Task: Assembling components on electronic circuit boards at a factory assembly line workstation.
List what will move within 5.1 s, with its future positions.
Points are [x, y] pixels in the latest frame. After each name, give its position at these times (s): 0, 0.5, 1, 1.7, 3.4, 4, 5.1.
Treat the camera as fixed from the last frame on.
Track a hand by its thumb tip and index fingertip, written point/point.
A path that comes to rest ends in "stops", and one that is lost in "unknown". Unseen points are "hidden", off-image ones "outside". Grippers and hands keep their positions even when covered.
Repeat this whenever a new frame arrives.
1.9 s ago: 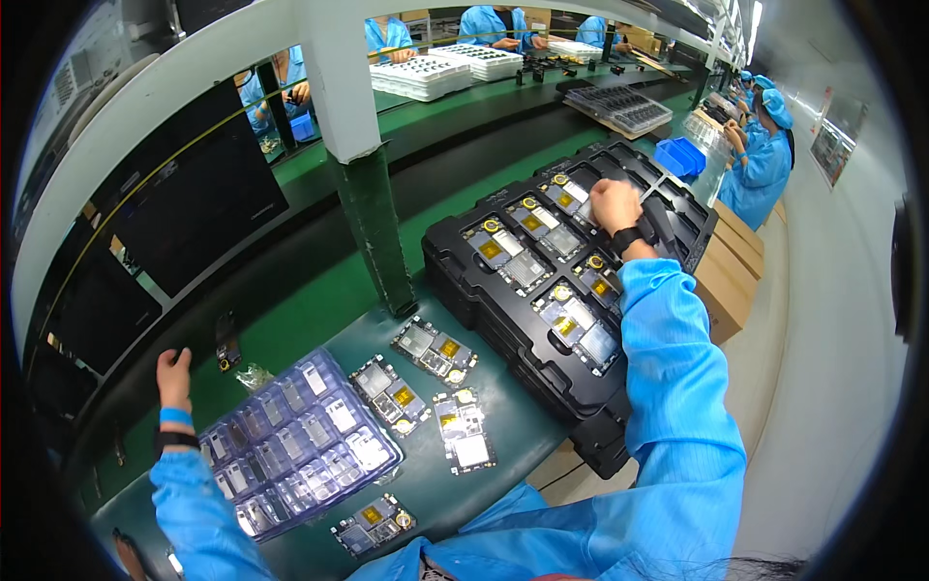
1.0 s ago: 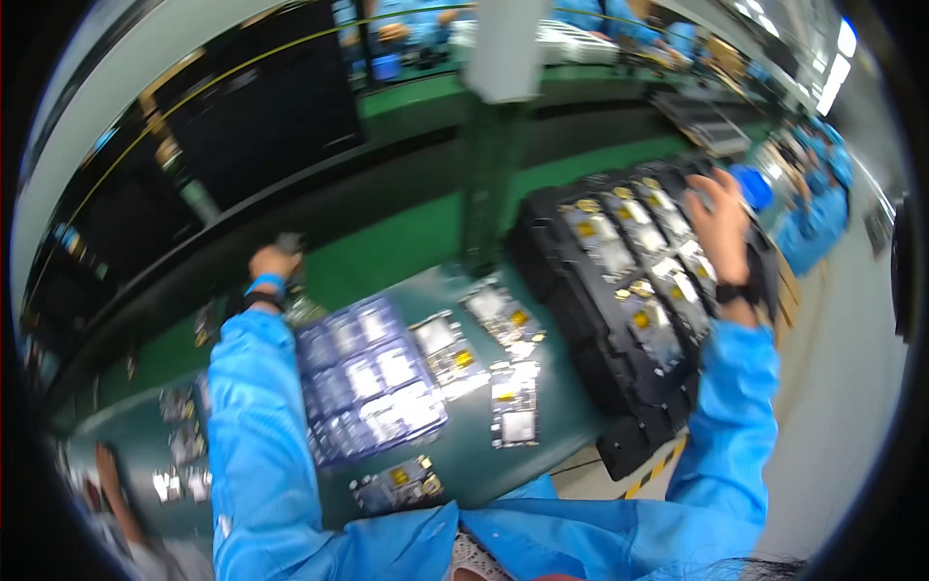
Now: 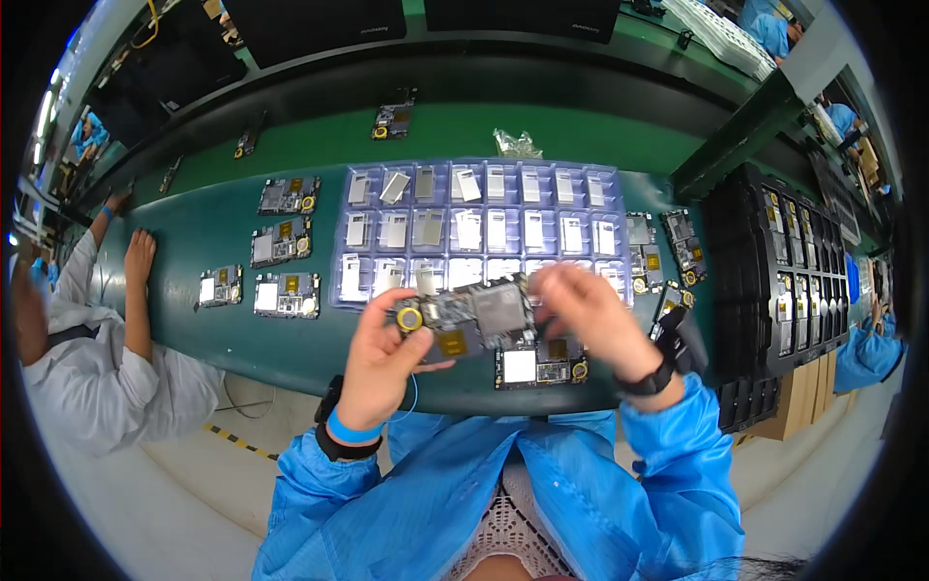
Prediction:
circuit board with yellow ring: [464, 318] [333, 256] [506, 300] [546, 311] [561, 312] [560, 299] [555, 301]
small metal shield cover: hidden hidden [565, 288] [549, 303] [553, 310] [555, 299] [555, 303]
left hand: [432, 335]/[418, 293] [308, 293]/[286, 268] [478, 322]/[461, 274] [532, 337]/[519, 282] [534, 317]/[520, 293] [532, 314]/[515, 289] [532, 318]/[524, 280]
right hand: [543, 284]/[533, 287] [463, 239]/[476, 220] [569, 290]/[559, 271] [567, 300]/[571, 291] [569, 302]/[598, 281] [570, 312]/[588, 291] [572, 297]/[576, 285]

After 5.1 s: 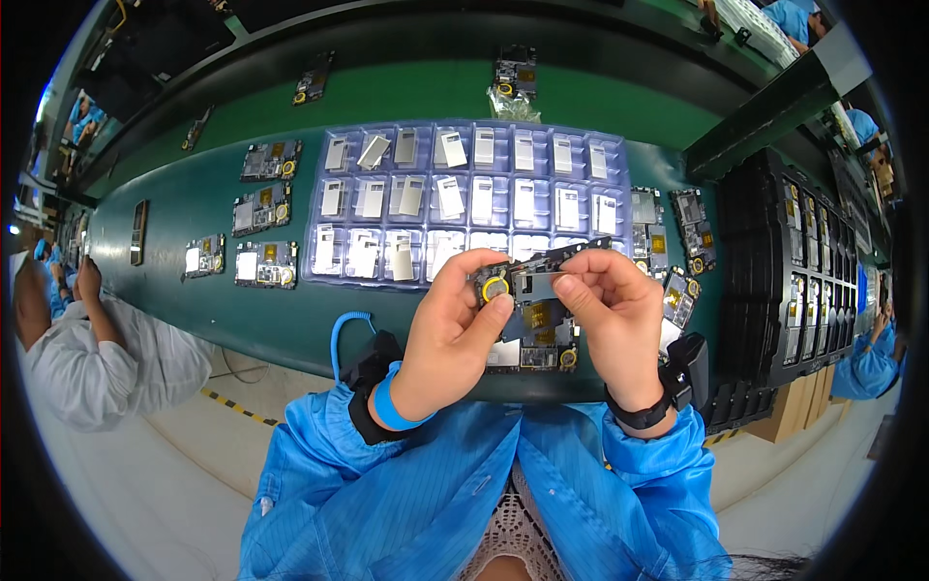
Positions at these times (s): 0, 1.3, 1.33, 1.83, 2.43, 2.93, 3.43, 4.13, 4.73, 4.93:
circuit board with yellow ring: [539, 285] [539, 290] [539, 291] [542, 300] [536, 306] [570, 294] [870, 286] [827, 243] [831, 250] [837, 245]
circuit board with yellow ring: [515, 73] [515, 73] [515, 73] [515, 73] [515, 73] [515, 73] [515, 73] [634, 93] [640, 81] [629, 40]
small metal shield cover: [539, 286] [539, 294] [539, 295] [537, 295] [536, 303] [584, 296] [875, 285] [829, 240] hidden hidden
left hand: [510, 302]/[504, 258] [517, 304]/[503, 272] [517, 304]/[504, 273] [517, 300]/[504, 268] [515, 302]/[500, 278] [567, 296]/[558, 261] [531, 90]/[520, 80] [587, 104]/[548, 87] [597, 94]/[579, 81] [575, 33]/[561, 28]
right hand: [559, 281]/[564, 267] [563, 288]/[580, 284] [562, 289]/[580, 283] [573, 281]/[603, 262] [557, 293]/[579, 277] [609, 300]/[626, 275] [877, 296]/[878, 297] [830, 247]/[834, 250] [842, 244]/[849, 244] [860, 234]/[862, 226]

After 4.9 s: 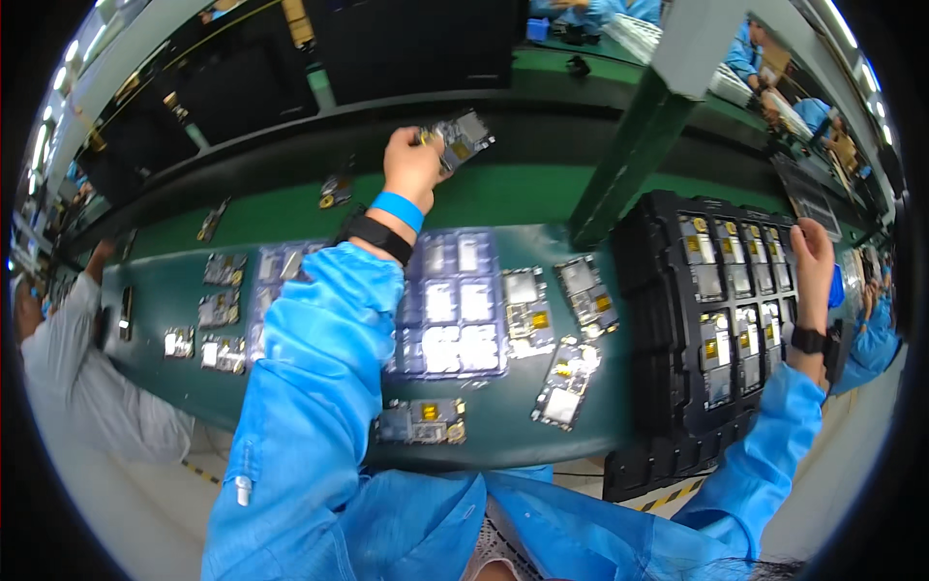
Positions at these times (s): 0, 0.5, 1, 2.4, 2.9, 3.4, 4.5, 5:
circuit board with yellow ring: [456, 142] [190, 286] [185, 347] [323, 386] [335, 380] [334, 379] [339, 379] [329, 384]
left hand: [441, 137]/[433, 133] [192, 285]/[206, 261] [207, 353]/[210, 328] [369, 397]/[375, 367] [370, 394]/[376, 367] [370, 386]/[365, 373] stops
right hand: [796, 230]/[797, 221] [385, 315]/[392, 304] [361, 258]/[371, 256] [400, 374]/[407, 367] stops

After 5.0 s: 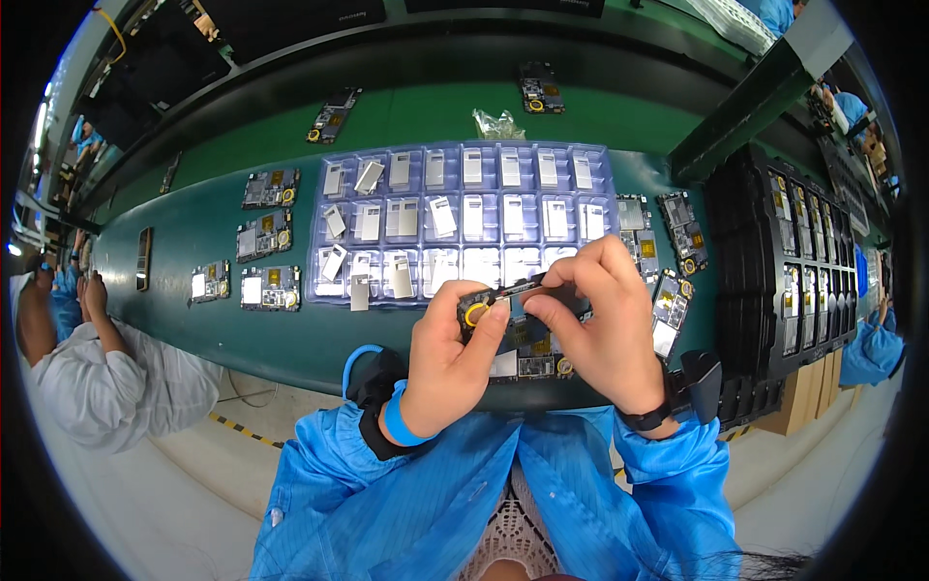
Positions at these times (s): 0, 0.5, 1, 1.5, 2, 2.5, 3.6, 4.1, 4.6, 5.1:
circuit board with yellow ring: [523, 309] [521, 310] [523, 305] [529, 324] [548, 316] [591, 317] [668, 331] [842, 237] stops
small metal shield cover: [518, 305] [519, 304] [517, 304] [530, 316] [561, 311] [635, 313] [726, 321] [844, 237] [833, 230] hidden
left hand: [500, 310]/[492, 303] [502, 310]/[495, 301] [502, 308]/[494, 301] [514, 314]/[504, 309] [548, 310]/[536, 301] [624, 307]/[613, 300] [706, 293]/[702, 281] [499, 148]/[495, 141] [347, 119]/[346, 116] [403, 107]/[370, 110]
right hand: [542, 303]/[558, 286] [544, 299]/[555, 290] [549, 282]/[569, 272] [552, 309]/[565, 294] [581, 311]/[593, 295] [654, 316]/[663, 303] [748, 333]/[742, 316] [849, 247]/[850, 245] [834, 238]/[835, 239] unknown

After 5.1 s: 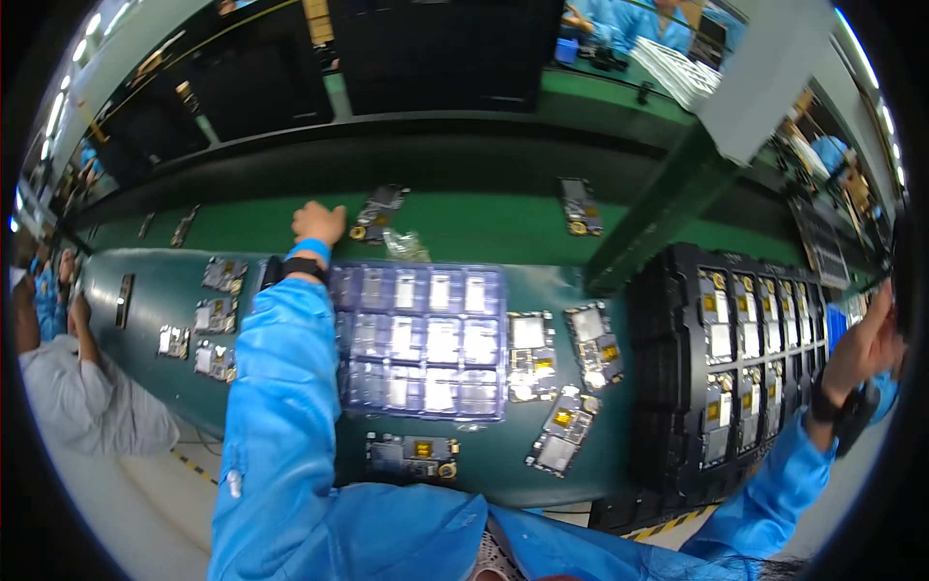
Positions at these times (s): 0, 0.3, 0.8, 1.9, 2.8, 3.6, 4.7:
circuit board with yellow ring: [579, 206] [582, 197] [584, 189] [299, 429] [301, 422] stops
circuit board with yellow ring: [377, 214] [391, 207] [302, 177] [111, 360] [290, 408] [384, 434] [390, 420]
left hand: [341, 210]/[314, 208] [392, 218]/[357, 211] [281, 182]/[278, 185] [101, 387]/[101, 371] [242, 414]/[250, 392] [339, 441]/[355, 418] [351, 431]/[354, 421]
right hand: [888, 291]/[895, 276] [536, 173]/[546, 159] [577, 198]/[588, 200] [314, 456]/[310, 413] [342, 365]/[342, 360] [382, 432]/[386, 420] [379, 428]/[392, 422]

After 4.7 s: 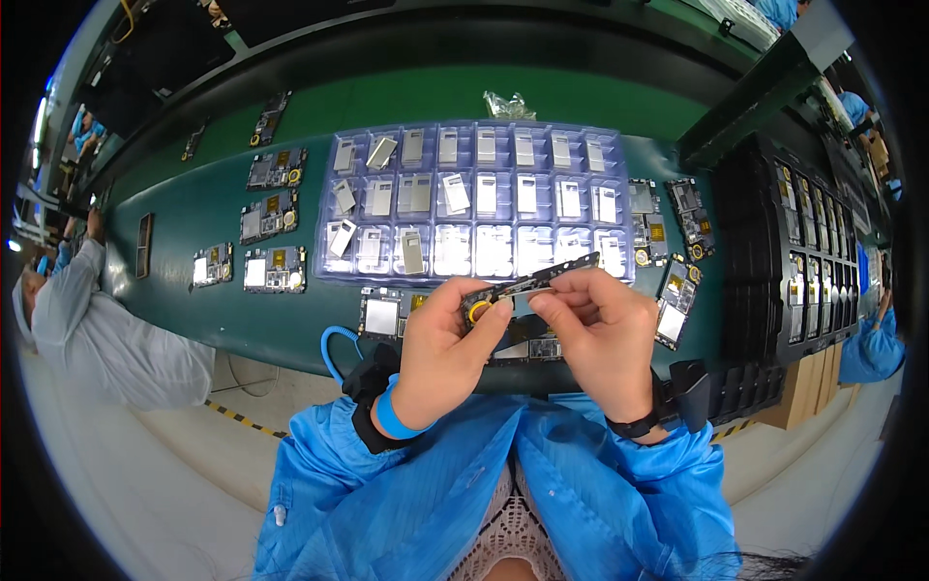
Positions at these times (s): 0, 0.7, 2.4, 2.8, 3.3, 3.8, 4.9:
circuit board with yellow ring: [531, 295] [533, 291] [549, 305] [563, 302] [785, 270] [828, 291] hidden
small metal shield cover: [528, 302] [525, 299] [542, 292] [561, 287] [795, 262] [832, 287] hidden
left hand: [506, 306]/[503, 295] [507, 308]/[502, 296] [523, 297]/[523, 281] [549, 289]/[552, 269] [533, 272]/[529, 242] [446, 214]/[439, 197] [331, 145]/[329, 140]
right hand: [544, 296]/[558, 287] [548, 294]/[567, 296] [562, 294]/[577, 276] [589, 288]/[588, 280] [800, 283]/[811, 270] [836, 296]/[837, 301] [869, 186]/[868, 169]

